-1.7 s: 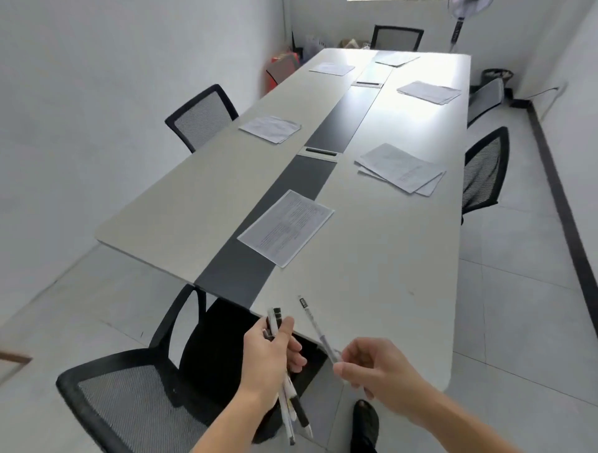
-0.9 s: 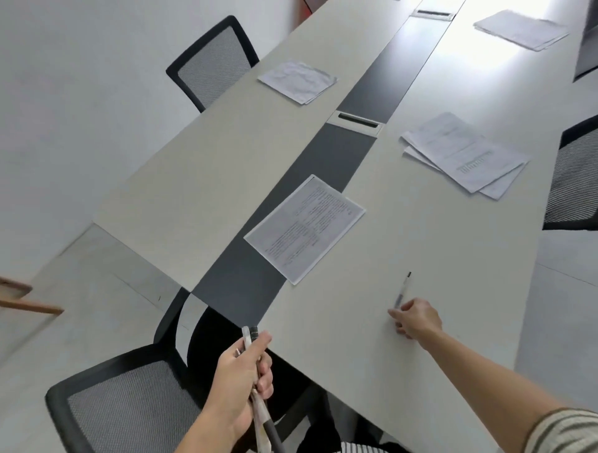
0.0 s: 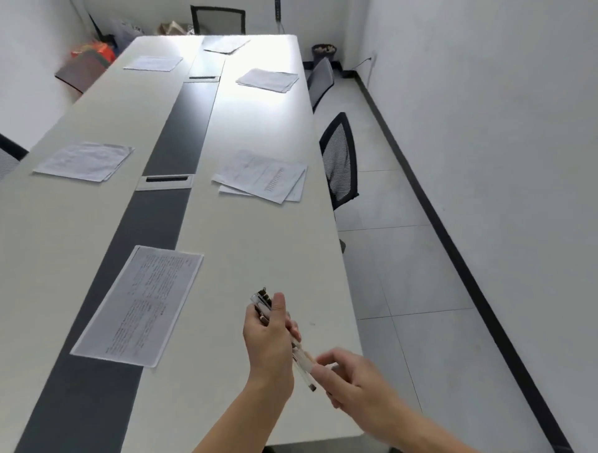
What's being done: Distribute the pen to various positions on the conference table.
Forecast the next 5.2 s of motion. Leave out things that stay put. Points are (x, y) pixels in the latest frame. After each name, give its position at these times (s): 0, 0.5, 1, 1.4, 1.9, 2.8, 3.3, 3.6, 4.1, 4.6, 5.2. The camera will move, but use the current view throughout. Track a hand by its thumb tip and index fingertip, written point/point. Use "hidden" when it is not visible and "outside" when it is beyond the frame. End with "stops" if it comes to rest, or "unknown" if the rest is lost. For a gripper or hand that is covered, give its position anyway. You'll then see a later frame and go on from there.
black and white click pen: (301, 356) (461, 334) (454, 207) (432, 160) (379, 104) (282, 128) stops
frosted white pen with black cap: hidden hidden hidden hidden hidden hidden hidden hidden (325, 54) (300, 41) (280, 62)
cream white pen: hidden hidden (406, 233) (379, 173) (374, 126) (301, 120) (303, 85) (327, 63) (318, 51) (299, 48) (307, 40)
thin clear pen with black cap and end: hidden hidden hidden hidden hidden hidden (312, 87) (334, 66) (319, 52) (302, 49) (311, 40)
left hand: (277, 294)/(275, 311) (427, 275)/(423, 294) (399, 205)/(398, 208) (371, 156)/(372, 152) (360, 114)/(357, 110) (283, 112)/(287, 116) (288, 75)/(290, 79) (314, 55)/(315, 56) (304, 44)/(308, 44) (289, 43)/(292, 43) (298, 38)/(297, 40)
right hand: (309, 367)/(312, 374) (467, 342)/(465, 351) (464, 218)/(465, 228) (441, 165)/(436, 173) (386, 107)/(387, 110) (291, 130)/(292, 130) (305, 91)/(308, 95) (335, 58)/(337, 62) (336, 47)/(337, 49) (308, 43)/(309, 45) (289, 60)/(289, 62)

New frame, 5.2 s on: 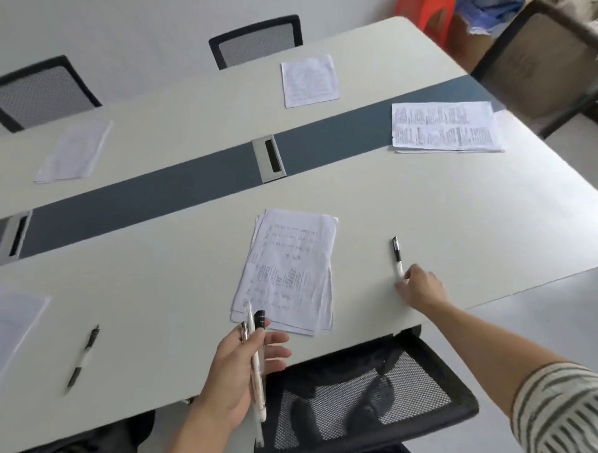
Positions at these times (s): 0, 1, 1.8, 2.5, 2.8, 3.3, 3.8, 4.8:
clear pen with black cap and grip: hidden outside outside outside outside (448, 49) (414, 78) (413, 73)
cream white pen: (257, 369) outside outside outside outside (594, 46) (591, 29) outside
thin clear pen with black cap and end: (252, 385) outside outside outside outside (592, 68) outside outside
left hand: (263, 329)/(273, 324) outside outside outside outside (551, 58)/(543, 66) (565, 43)/(557, 44) outside
right hand: (402, 283)/(410, 281) outside outside outside outside (467, 38)/(467, 44) (431, 66)/(428, 67) outside

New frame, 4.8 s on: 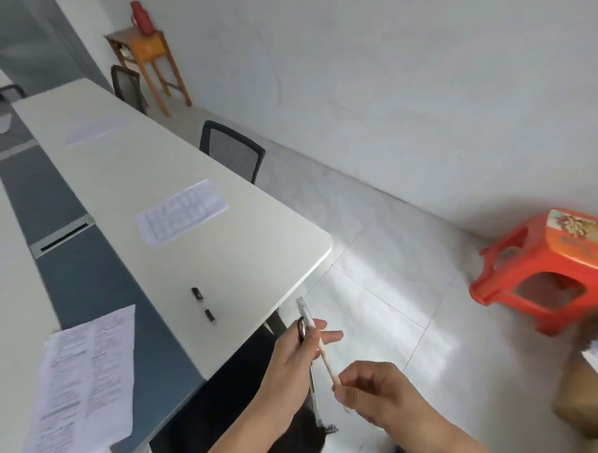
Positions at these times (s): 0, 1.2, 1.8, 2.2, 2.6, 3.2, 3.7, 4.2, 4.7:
cream white pen: (322, 352) (396, 115) (316, 83) (249, 93) (189, 129) (149, 173) (159, 175) stops
thin clear pen with black cap and end: (310, 374) (343, 146) (299, 122) (250, 131) (220, 139) (216, 136) (209, 116) (195, 77) (194, 53)
left hand: (316, 325)/(333, 325) (344, 129)/(348, 128) (291, 108)/(294, 109) (237, 117)/(241, 119) (203, 129)/(203, 128) (199, 137)/(197, 138) (189, 106)/(194, 111) (178, 68)/(180, 69) (187, 50)/(188, 49)
right hand: (334, 396)/(339, 404) (408, 116)/(410, 126) (325, 80)/(331, 86) (260, 89)/(266, 92) (196, 120)/(197, 124) (159, 165)/(161, 165) (177, 131)/(177, 133) (201, 72)/(204, 78) (200, 50)/(201, 51)

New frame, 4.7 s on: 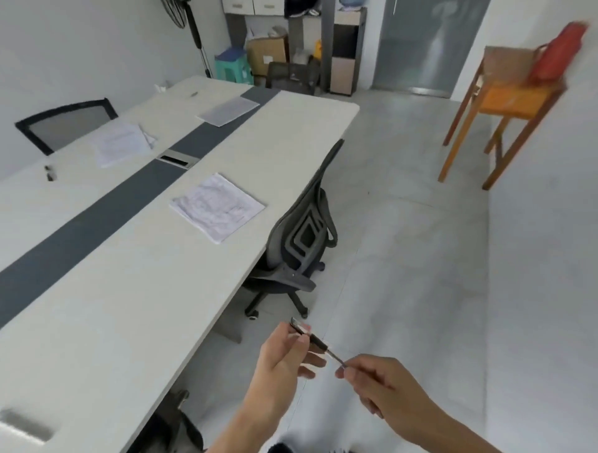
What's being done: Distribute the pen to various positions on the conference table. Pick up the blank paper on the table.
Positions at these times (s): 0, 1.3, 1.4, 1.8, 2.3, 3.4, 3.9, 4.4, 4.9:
thin clear pen with black cap and end: (327, 351) (302, 127) (289, 135) (266, 159) (263, 162) (263, 162) hidden hidden hidden
left hand: (301, 340)/(312, 340) (285, 149)/(284, 153) (289, 143)/(285, 149) (300, 184)/(300, 176) (294, 151)/(293, 158) (412, 85)/(416, 84) (406, 51)/(410, 50) (400, 31)/(401, 31) (365, 27)/(367, 26)
right hand: (346, 370)/(337, 382) (310, 126)/(309, 132) (295, 134)/(297, 137) (272, 160)/(273, 159) (291, 145)/(292, 149) (472, 90)/(468, 89) (463, 53)/(460, 52) (442, 36)/(441, 37) (398, 13)/(396, 13)

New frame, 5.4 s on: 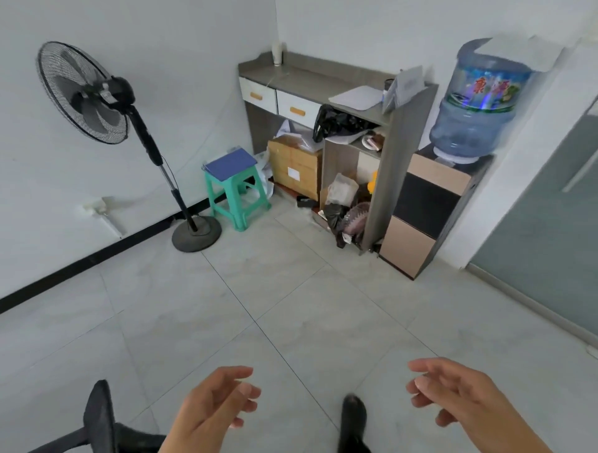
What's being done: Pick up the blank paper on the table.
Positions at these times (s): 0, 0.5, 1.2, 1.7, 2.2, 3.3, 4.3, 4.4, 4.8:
stack of blank white paper: (358, 97) (358, 97) (358, 97) (358, 97) (358, 97) (339, 96) (339, 62) (335, 61) (303, 75)
left hand: (243, 392)/(254, 381) (229, 204)/(235, 199) (235, 105)/(237, 108) (271, 80)/(272, 86) (310, 77)/(313, 76) (340, 81)/(341, 78) (331, 50)/(333, 46) (328, 48)/(329, 46) (291, 67)/(292, 70)
right hand: (418, 386)/(408, 378) (319, 175)/(316, 173) (291, 117)/(291, 116) (318, 93)/(318, 92) (352, 88)/(357, 89) (337, 90)/(351, 97) (345, 59)/(346, 57) (343, 56)/(344, 55) (313, 68)/(312, 68)

